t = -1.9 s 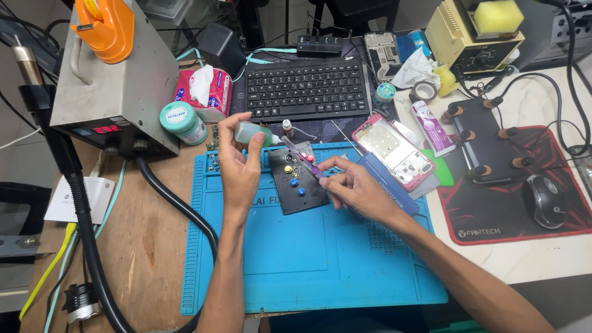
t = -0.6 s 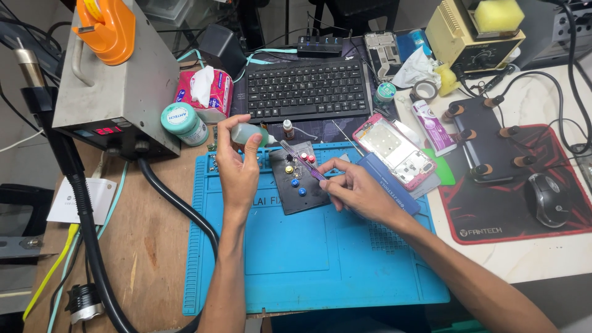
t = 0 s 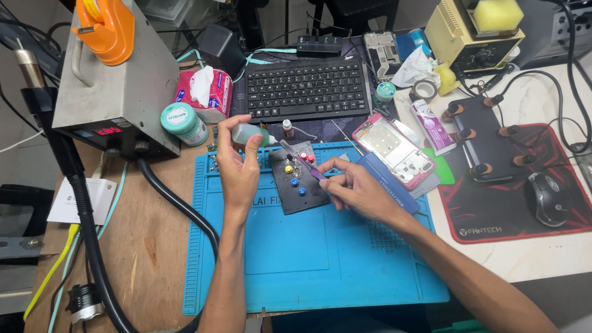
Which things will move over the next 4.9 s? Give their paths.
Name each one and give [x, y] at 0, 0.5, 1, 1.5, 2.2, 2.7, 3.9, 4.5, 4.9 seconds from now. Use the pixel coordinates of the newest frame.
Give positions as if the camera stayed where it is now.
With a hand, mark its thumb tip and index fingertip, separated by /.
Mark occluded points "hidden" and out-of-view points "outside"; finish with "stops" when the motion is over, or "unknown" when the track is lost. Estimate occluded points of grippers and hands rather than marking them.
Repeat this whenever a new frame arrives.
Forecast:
small translucent green dropper bottle: [251, 135] [251, 136] [248, 135] [256, 135] [221, 137] [227, 157] stops
purple toothbrush: [313, 171] [313, 171] [313, 172] [316, 170] [310, 175] [307, 179] [330, 166] stops
small circuit board: [295, 165] [295, 165] [295, 165] [295, 165] hidden hidden [295, 166] [294, 163] [313, 170]
left hand: [257, 130]/[250, 115] [257, 130]/[249, 116] [245, 127]/[239, 115] [260, 144]/[251, 127] [233, 143]/[217, 125] [235, 164]/[223, 145] [294, 172]/[291, 160] [289, 160]/[287, 153] [308, 160]/[304, 152]
right hand: [321, 184]/[313, 177] [321, 185]/[313, 178] [323, 184]/[314, 178] [324, 184]/[316, 175] [318, 188]/[310, 182] [315, 190]/[307, 183] [339, 180]/[330, 172] [341, 176]/[332, 167] [327, 179]/[324, 180]

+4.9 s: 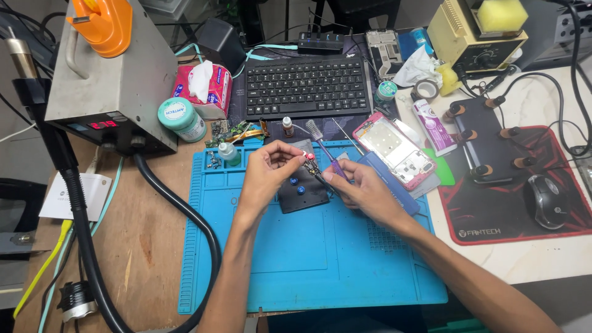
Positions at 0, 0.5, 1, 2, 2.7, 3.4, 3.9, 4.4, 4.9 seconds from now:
purple toothbrush: [335, 165] [337, 163] [339, 161] [326, 173] [328, 173] [333, 179] [330, 177] [326, 173] [327, 171]
small circuit board: [314, 169] [319, 167] [322, 168] [288, 163] [288, 161] [289, 159] [287, 156] [293, 150] [300, 151]
left hand: [309, 158]/[305, 151] [322, 177]/[315, 151] [327, 180]/[319, 151] [294, 173]/[292, 146] [293, 171]/[293, 145] [293, 171]/[292, 144] [293, 166]/[291, 141] [301, 160]/[294, 136] [307, 160]/[298, 137]
right hand: [327, 178]/[324, 180] [326, 174]/[326, 181] [328, 173]/[329, 179] [335, 182]/[324, 171] [337, 181]/[325, 170] [335, 185]/[323, 176] [335, 184]/[323, 173] [330, 180]/[320, 167] [332, 176]/[322, 163]

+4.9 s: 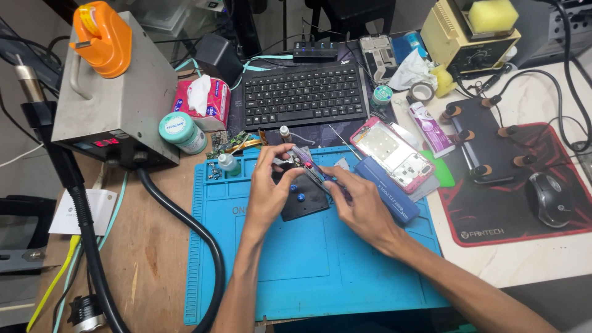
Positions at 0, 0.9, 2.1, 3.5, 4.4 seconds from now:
purple toothbrush: [323, 178] [320, 176] [342, 167] [349, 166] [351, 164]
small circuit board: [295, 159] [292, 159] [312, 168] [321, 176] [321, 176]
left hand: [303, 168]/[294, 145] [302, 169]/[294, 148] [319, 177]/[314, 147] [327, 188]/[322, 159] [328, 189]/[320, 162]

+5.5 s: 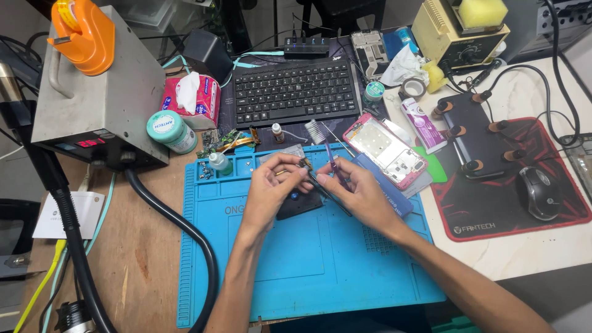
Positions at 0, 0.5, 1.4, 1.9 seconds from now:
purple toothbrush: [334, 166] [314, 181] [316, 180] [317, 175]
small circuit board: [306, 167] [283, 155] stops
left hand: [306, 172]/[304, 163] [284, 163]/[283, 156] [286, 165]/[284, 163] [279, 160]/[283, 155]
right hand: [319, 178]/[318, 174] [316, 187]/[309, 183] stops

